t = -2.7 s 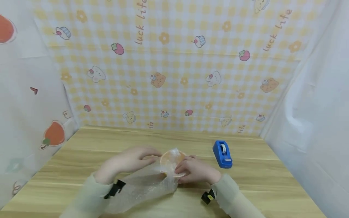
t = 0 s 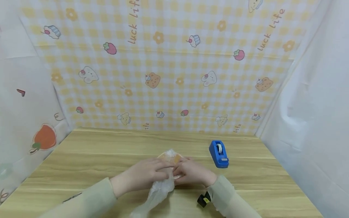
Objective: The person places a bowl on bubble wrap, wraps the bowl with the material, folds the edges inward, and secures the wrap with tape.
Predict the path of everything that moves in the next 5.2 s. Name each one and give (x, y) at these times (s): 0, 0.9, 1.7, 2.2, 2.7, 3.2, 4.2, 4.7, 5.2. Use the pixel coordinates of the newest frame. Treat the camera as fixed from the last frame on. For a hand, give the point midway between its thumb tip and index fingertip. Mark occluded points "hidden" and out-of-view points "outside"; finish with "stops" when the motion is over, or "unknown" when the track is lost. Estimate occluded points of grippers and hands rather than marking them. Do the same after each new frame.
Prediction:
clear bubble wrap sheet: (161, 188) (174, 163) (174, 162) (173, 173) (172, 170) (172, 170) (173, 168) stops
left hand: (162, 181) (165, 169) (169, 162) (177, 163) (172, 165) (174, 164) (168, 174) (168, 176) (172, 170)
right hand: (172, 184) (167, 174) (171, 181) (171, 180) (171, 181) (172, 181) (175, 184) (173, 177) (172, 177)

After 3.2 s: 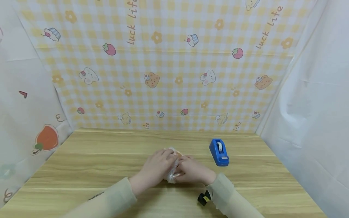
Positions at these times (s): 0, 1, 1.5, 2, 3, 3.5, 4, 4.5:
clear bubble wrap sheet: (172, 168) (173, 167) (173, 166) (173, 165) (178, 168) stops
left hand: (174, 163) (168, 173) (168, 174) (172, 169) (174, 171) (177, 181) stops
right hand: (172, 180) (175, 183) (173, 175) (173, 175) (188, 158) (221, 152) (224, 157) (222, 157)

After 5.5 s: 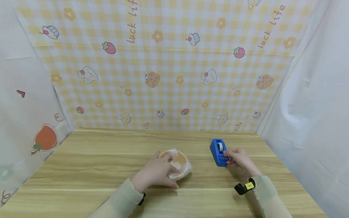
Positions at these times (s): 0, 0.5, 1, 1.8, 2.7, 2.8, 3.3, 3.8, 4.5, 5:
strip of clear tape: (224, 152) (224, 154) (225, 156) (226, 158) (227, 160) (227, 160) (226, 162) (225, 163) stops
right hand: (223, 156) (224, 158) (227, 163) (226, 163) (227, 167) (227, 167) (227, 167) (222, 168) (222, 168) (220, 169)

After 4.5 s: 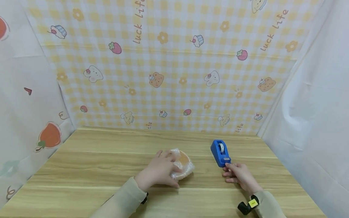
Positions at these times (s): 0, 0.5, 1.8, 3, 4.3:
strip of clear tape: (227, 163) (225, 164) (181, 154) (175, 159) hidden
left hand: (179, 182) (176, 181) (176, 181) (174, 181) (172, 183)
right hand: (224, 168) (222, 169) (180, 157) (175, 163) (172, 164)

